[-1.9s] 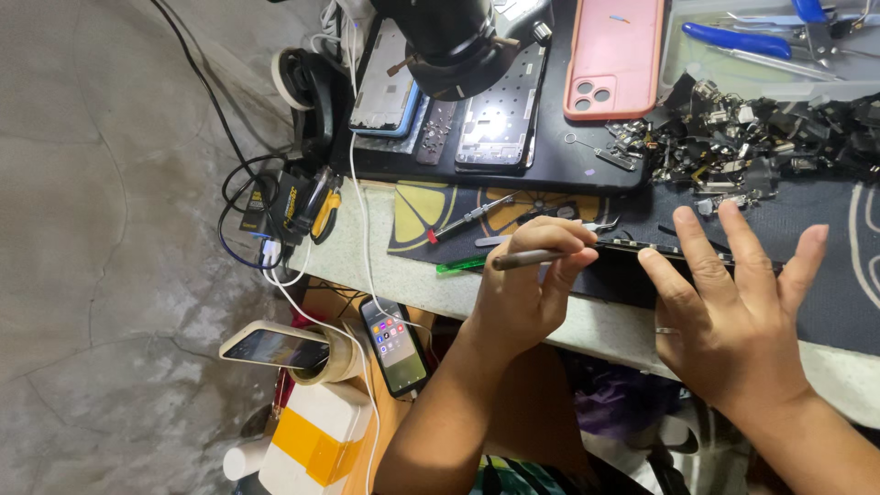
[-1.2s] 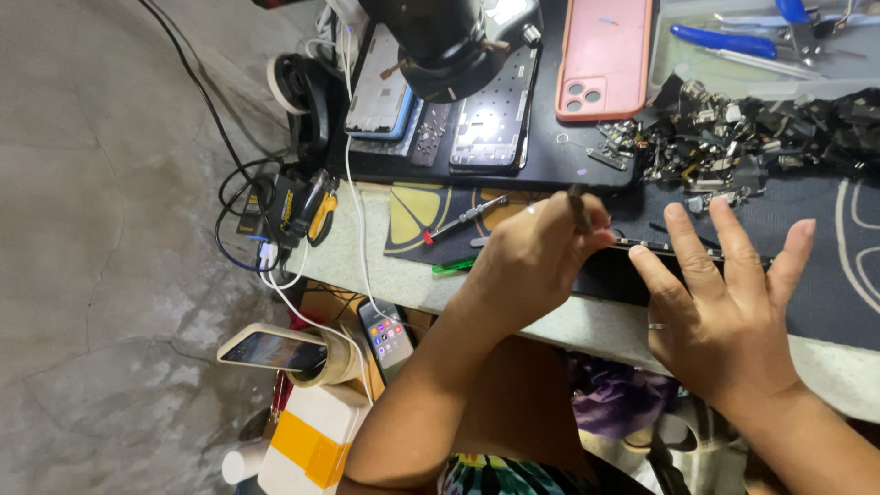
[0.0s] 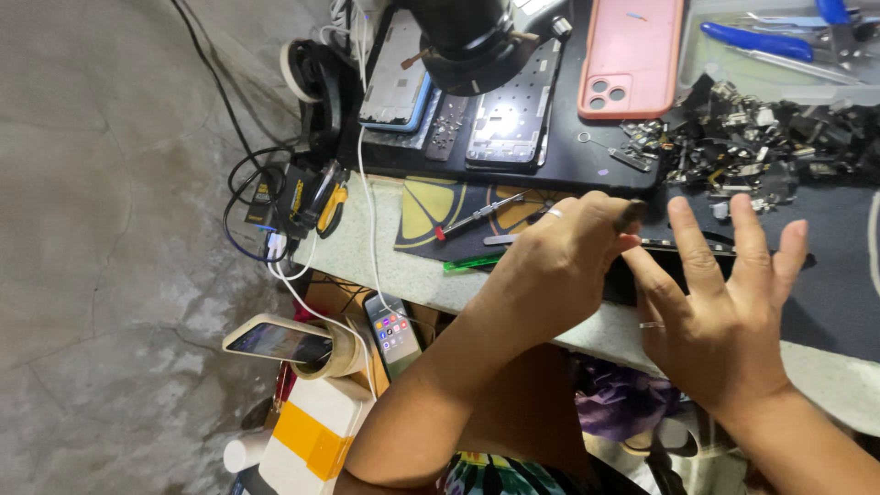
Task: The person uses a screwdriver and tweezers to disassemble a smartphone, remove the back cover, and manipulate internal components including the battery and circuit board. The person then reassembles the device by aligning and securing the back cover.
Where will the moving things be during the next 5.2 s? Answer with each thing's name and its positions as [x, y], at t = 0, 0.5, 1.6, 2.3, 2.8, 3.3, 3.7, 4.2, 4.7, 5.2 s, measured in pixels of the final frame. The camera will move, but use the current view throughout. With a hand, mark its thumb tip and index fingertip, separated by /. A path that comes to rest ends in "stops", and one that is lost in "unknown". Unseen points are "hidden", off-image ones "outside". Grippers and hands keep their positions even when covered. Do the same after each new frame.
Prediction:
black smartphone with loose screen: [701, 258] [691, 259] [687, 257] [687, 256] [682, 253] [705, 237] [705, 225] [667, 220] [677, 217] [683, 215]
ribbed metal scalpel-style pry tool: [627, 220] [599, 165] [535, 191] [540, 214] [538, 196] [574, 189] [622, 127] [577, 120] [522, 175] [549, 204]
left hand: [630, 238]/[627, 219] [630, 203]/[605, 186] [575, 209]/[564, 198] [579, 223]/[562, 213] [577, 213]/[561, 201] [637, 203]/[609, 186] [688, 157]/[651, 134] [626, 129]/[601, 123] [582, 173]/[545, 157] [621, 198]/[586, 183]
right hand: [647, 281]/[631, 247] [648, 283]/[627, 246] [651, 291]/[633, 247] [647, 275]/[644, 241] [627, 281]/[653, 245] [694, 235]/[721, 213] [640, 272]/[745, 179] [610, 259]/[690, 163] [618, 248]/[709, 163] [622, 246]/[716, 170]

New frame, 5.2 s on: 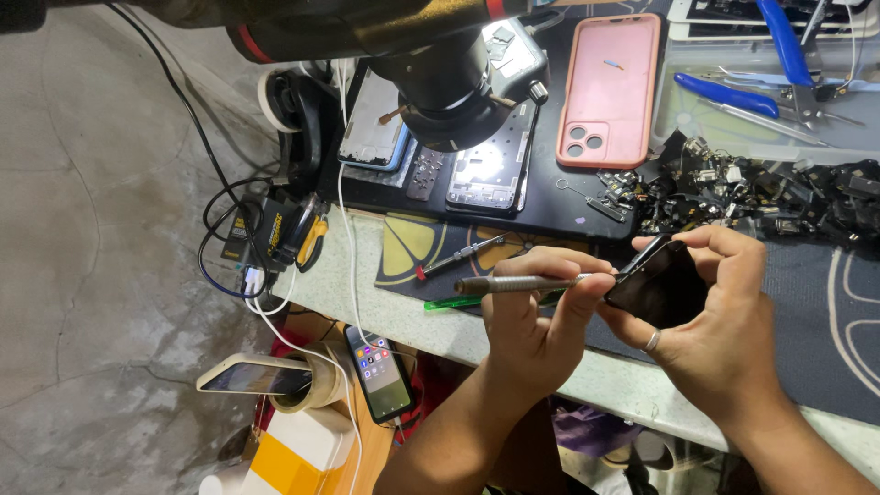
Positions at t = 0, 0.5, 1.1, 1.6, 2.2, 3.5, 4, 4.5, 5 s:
black smartphone with loose screen: [659, 283] [659, 287] [665, 283] [645, 288] [646, 286] [631, 294] [647, 290] [675, 289] [671, 293]
ribbed metal scalpel-style pry tool: [533, 283] [547, 250] [542, 240] [580, 196] [546, 214] [560, 208] [548, 214] [575, 190] [563, 227]
left hand: [602, 281]/[568, 265] [607, 263]/[583, 254] [606, 259]/[576, 236] [623, 250]/[594, 223] [590, 237]/[572, 223] [594, 249]/[583, 233] [592, 246]/[578, 231] [621, 224]/[605, 208] [620, 252]/[596, 231]
right hand: [601, 309]/[689, 243] [601, 311]/[690, 244] [604, 307]/[700, 244] [593, 321]/[677, 253] [596, 322]/[680, 248] [585, 333]/[653, 250] [590, 326]/[670, 246] [625, 316]/[655, 257] [629, 316]/[663, 262]

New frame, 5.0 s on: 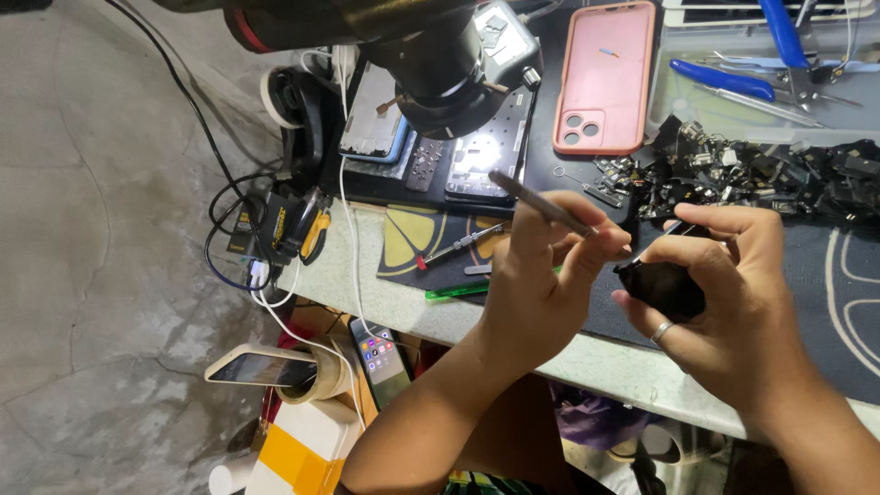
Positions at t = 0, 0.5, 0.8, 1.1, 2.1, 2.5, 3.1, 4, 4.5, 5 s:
black smartphone with loose screen: [664, 279] [663, 281] [661, 282] [657, 281] [736, 283] [714, 297] [706, 292] [668, 253] [681, 264] [685, 276]
ribbed metal scalpel-style pry tool: [554, 213] [555, 212] [601, 217] [645, 150] [535, 268] [547, 336] [558, 289] [573, 229] [563, 269] [556, 276]
left hand: [610, 237]/[587, 217] [616, 246]/[589, 225] [636, 251]/[614, 223] [655, 223]/[640, 189] [599, 281]/[551, 247] [638, 331]/[577, 310] [644, 298]/[598, 273] [630, 240]/[602, 220] [628, 270]/[596, 251] [618, 284]/[585, 260]
right hand: [624, 303]/[656, 248] [622, 304]/[653, 251] [622, 306]/[646, 248] [616, 309]/[633, 260] [672, 292]/[750, 242] [645, 305]/[721, 276] [638, 304]/[717, 263] [713, 239]/[751, 227] [720, 251]/[770, 243] [728, 272]/[769, 265]

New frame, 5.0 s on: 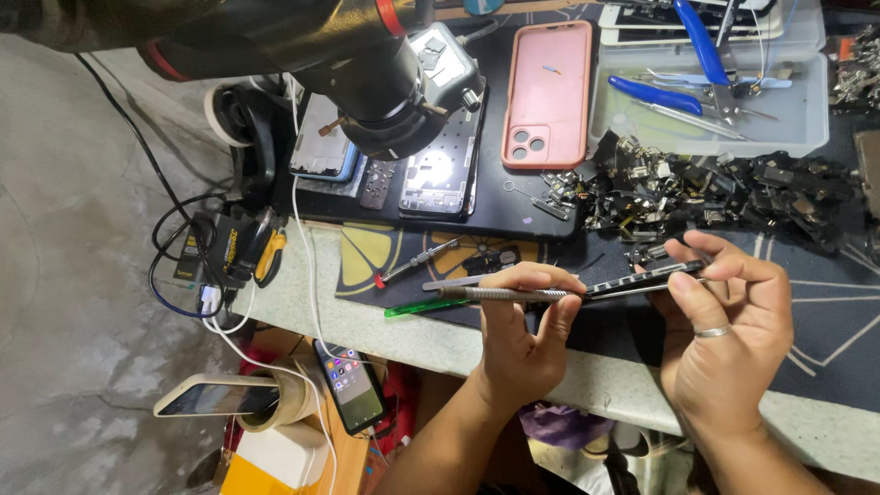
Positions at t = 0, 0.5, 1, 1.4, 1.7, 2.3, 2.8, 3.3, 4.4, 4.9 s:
black smartphone with loose screen: [639, 286] [635, 289] [645, 287] [641, 289] [636, 289] [667, 295] [650, 277] [597, 268] [695, 265] [692, 232]
ribbed metal scalpel-style pry tool: [516, 294] [508, 286] [494, 327] [488, 306] [489, 299] [597, 349] [598, 353] [590, 361] [547, 378] [486, 378]
left hand: [575, 299]/[542, 277] [569, 297]/[539, 271] [548, 318]/[517, 306] [539, 310]/[515, 293] [540, 310]/[510, 288] [596, 337]/[583, 312] [580, 310]/[566, 277] [574, 313]/[570, 291] [577, 331]/[571, 305] [556, 321]/[550, 295]
right hand: [678, 281]/[714, 273] [672, 289]/[704, 275] [701, 287]/[734, 267] [704, 296]/[712, 273] [708, 300]/[702, 249] [681, 314]/[752, 261] [650, 330]/[801, 272] [571, 343]/[665, 252] [633, 315]/[655, 265] [749, 250]/[651, 206]

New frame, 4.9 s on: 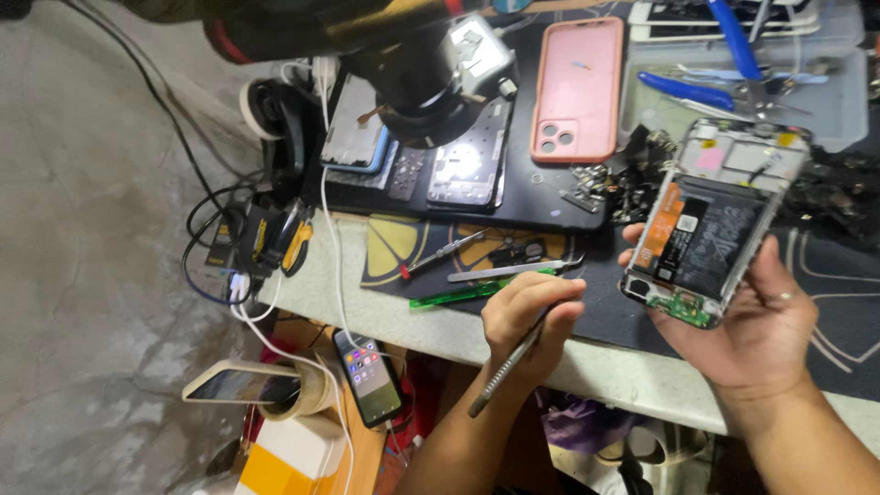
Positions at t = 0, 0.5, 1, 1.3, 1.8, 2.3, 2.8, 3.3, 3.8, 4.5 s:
black smartphone with loose screen: [715, 220] [699, 210] [688, 215] [687, 213] [685, 216] [694, 217] [677, 225] [667, 229] [670, 228] [626, 255]
ribbed metal scalpel-style pry tool: [512, 360] [581, 369] [599, 385] [598, 380] [583, 351] [599, 363] [606, 357] [608, 358] [612, 352] [550, 313]
left hand: [582, 303]/[575, 280] [652, 308]/[662, 301] [664, 330]/[681, 317] [665, 318]/[678, 309] [668, 317]/[651, 304] [649, 301]/[646, 281] [639, 291]/[650, 283] [623, 300]/[641, 286] [631, 300]/[642, 284] [631, 311]/[585, 208]
right hand: [774, 234]/[673, 196] [769, 218]/[663, 202] [759, 219]/[651, 212] [755, 213]/[648, 211] [728, 222]/[645, 213] [730, 218]/[654, 213] [718, 226]/[640, 224] [708, 229]/[646, 226] [711, 231]/[640, 228] [621, 300]/[666, 213]

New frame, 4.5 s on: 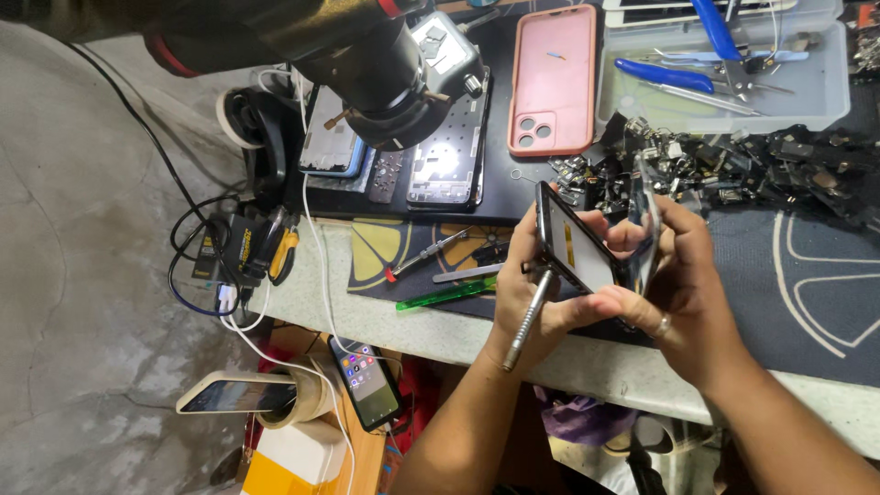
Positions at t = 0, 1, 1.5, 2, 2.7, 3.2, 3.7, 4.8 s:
black smartphone with loose screen: [608, 250] [634, 272] [696, 215] [678, 188] [718, 175] [706, 175] [704, 181] [726, 184]
ribbed metal scalpel-style pry tool: [531, 313] [497, 348] [498, 336] [564, 326] [408, 251] [442, 276] [436, 287] [436, 287]
silver curved tweezers: [473, 271] [473, 271] [473, 271] [473, 271] [473, 271] [473, 271] [473, 278] [518, 309]
left hand: [610, 311]/[566, 202] [614, 338]/[570, 214] [519, 316]/[569, 228] [615, 299]/[602, 292] [471, 251]/[464, 243] [474, 266]/[486, 252] [480, 281]/[481, 271] [514, 315]/[517, 301]
right hand: [606, 296]/[649, 205] [620, 337]/[664, 232] [729, 265]/[648, 210] [762, 206]/[644, 184] [766, 195]/[683, 189] [770, 198]/[676, 181] [756, 221]/[665, 176] [759, 242]/[685, 157]

